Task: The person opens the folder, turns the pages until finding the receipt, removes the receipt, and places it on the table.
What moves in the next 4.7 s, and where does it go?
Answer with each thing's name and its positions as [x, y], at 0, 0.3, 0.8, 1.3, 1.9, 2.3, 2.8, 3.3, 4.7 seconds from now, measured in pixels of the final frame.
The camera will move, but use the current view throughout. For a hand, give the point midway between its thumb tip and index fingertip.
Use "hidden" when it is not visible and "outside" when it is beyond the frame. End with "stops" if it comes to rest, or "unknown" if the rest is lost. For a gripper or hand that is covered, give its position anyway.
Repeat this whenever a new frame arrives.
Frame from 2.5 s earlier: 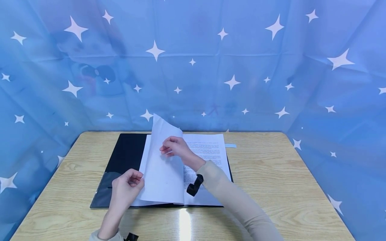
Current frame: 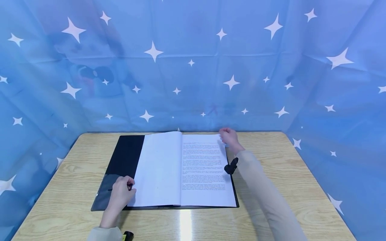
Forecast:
white printed page: [205, 169] [205, 169] [205, 169] [205, 169] [203, 167] [204, 167] [204, 167] [202, 166] [197, 162]
right hand: [225, 130] [227, 129] [228, 129] [228, 129] [227, 131] [226, 133] [227, 136] [226, 143] [215, 150]

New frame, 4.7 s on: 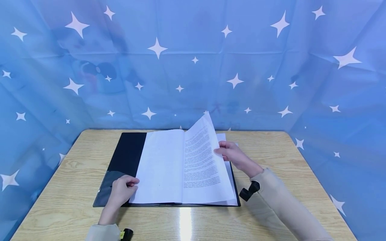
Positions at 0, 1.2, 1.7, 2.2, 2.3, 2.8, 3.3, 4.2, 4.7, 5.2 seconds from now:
white printed page: [204, 161] [191, 157] [176, 159] [169, 160] [168, 161] [165, 163] [164, 164] [163, 165] [163, 163] [161, 162]
left hand: [141, 185] [142, 185] [143, 183] [145, 180] [146, 178] [152, 175] [154, 183] [146, 185] [144, 183] [141, 181]
right hand: [218, 149] [192, 140] [178, 140] [170, 145] [168, 146] [163, 148] [161, 150] [160, 150] [165, 149] [174, 151]

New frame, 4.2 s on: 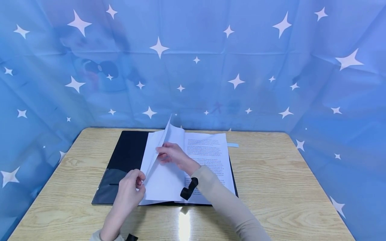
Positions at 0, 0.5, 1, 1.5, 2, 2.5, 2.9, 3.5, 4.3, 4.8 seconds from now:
left hand: [146, 184] [144, 182] [141, 180] [140, 179] [141, 183] [141, 186] stops
right hand: [161, 150] [165, 149] [174, 150] [189, 148] [203, 144] [218, 137] [226, 133] [229, 127] [230, 129] [230, 130]

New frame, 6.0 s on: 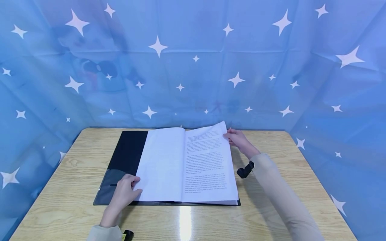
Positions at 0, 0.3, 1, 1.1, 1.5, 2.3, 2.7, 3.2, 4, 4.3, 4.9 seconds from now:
white printed page: [208, 163] [208, 163] [207, 161] [207, 161] [207, 160] [203, 157] [199, 156] [192, 155] [176, 157] [172, 158] [167, 161]
right hand: [229, 135] [227, 137] [223, 139] [223, 139] [221, 141] [214, 141] [205, 139] [195, 136] [177, 142] [173, 145] [163, 150]

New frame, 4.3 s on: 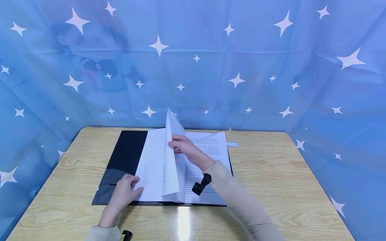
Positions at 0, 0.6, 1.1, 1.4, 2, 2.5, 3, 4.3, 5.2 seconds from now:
white printed page: [171, 159] [167, 161] [165, 163] [165, 164] [163, 165] stops
left hand: [145, 185] [148, 180] [157, 180] [156, 182] [148, 185] [142, 184] [140, 182] [142, 187] [142, 186]
right hand: [173, 146] [163, 150] [159, 152] [158, 154] [158, 155] [162, 154] [173, 151] [215, 139] [229, 132]

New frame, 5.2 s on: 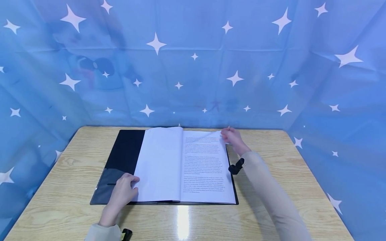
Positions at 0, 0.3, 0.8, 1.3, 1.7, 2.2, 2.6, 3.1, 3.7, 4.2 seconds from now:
white printed page: [206, 166] [206, 166] [206, 166] [206, 166] [206, 165] [206, 164] [206, 162] [206, 161] [205, 160] [204, 158]
right hand: [227, 131] [229, 128] [228, 127] [228, 130] [228, 131] [229, 132] [228, 134] [224, 135] [221, 134] [218, 134]

